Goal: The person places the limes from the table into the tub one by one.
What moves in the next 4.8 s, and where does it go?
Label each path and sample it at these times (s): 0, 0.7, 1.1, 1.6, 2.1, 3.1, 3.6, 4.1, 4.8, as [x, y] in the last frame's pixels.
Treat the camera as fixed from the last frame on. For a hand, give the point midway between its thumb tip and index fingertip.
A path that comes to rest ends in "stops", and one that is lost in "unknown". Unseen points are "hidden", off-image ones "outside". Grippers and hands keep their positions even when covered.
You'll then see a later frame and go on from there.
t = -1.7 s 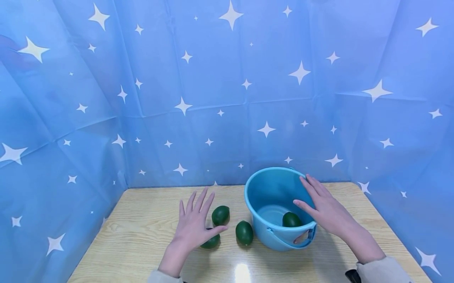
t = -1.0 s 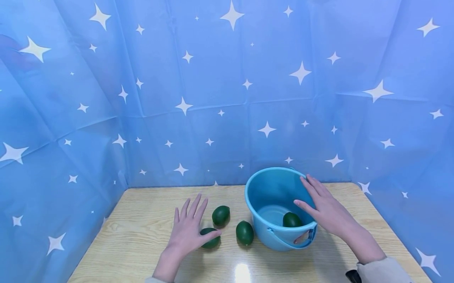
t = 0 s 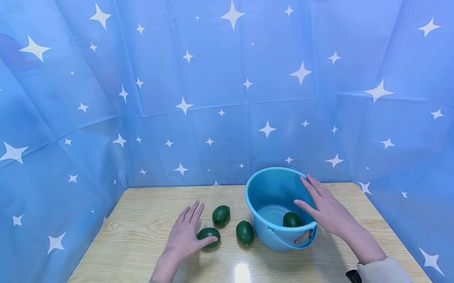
left hand: [215, 220] [212, 223] [211, 222] [211, 223] [211, 227] [213, 235] stops

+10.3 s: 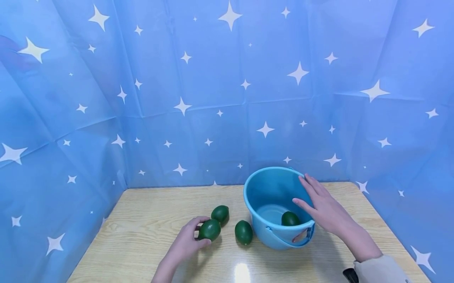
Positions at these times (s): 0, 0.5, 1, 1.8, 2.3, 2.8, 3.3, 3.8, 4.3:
dark green lime: [209, 230] [210, 227] [210, 225] [211, 222] [213, 220] [214, 219] [215, 218] stops
left hand: [216, 231] [217, 227] [217, 224] [218, 222] [219, 219] [220, 219] [221, 219] [221, 218] [223, 215]

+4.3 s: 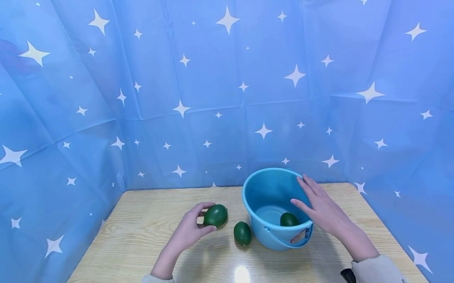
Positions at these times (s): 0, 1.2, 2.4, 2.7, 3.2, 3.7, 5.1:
dark green lime: [216, 216] [218, 212] [222, 207] [224, 205] [226, 204] [228, 203] [238, 199]
left hand: [221, 216] [223, 211] [228, 207] [230, 205] [232, 204] [235, 203] [245, 200]

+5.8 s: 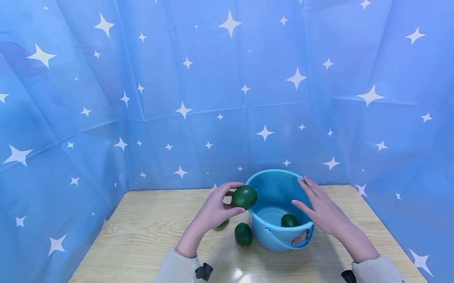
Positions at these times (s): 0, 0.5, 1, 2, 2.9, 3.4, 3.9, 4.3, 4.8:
dark green lime: [244, 197] [246, 196] [250, 195] [259, 193] [265, 192] [268, 191] [269, 192] [273, 221] [273, 221]
left hand: [250, 198] [253, 196] [256, 194] [265, 193] [271, 192] [274, 191] [274, 191] [271, 179] [265, 178]

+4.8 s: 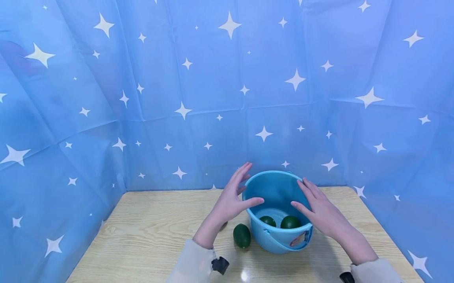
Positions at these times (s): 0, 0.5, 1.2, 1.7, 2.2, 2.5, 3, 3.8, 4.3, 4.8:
left hand: [264, 179] [258, 180] [250, 182] [246, 184] [242, 186] [241, 188] [239, 191] [238, 196] [240, 204] [244, 212]

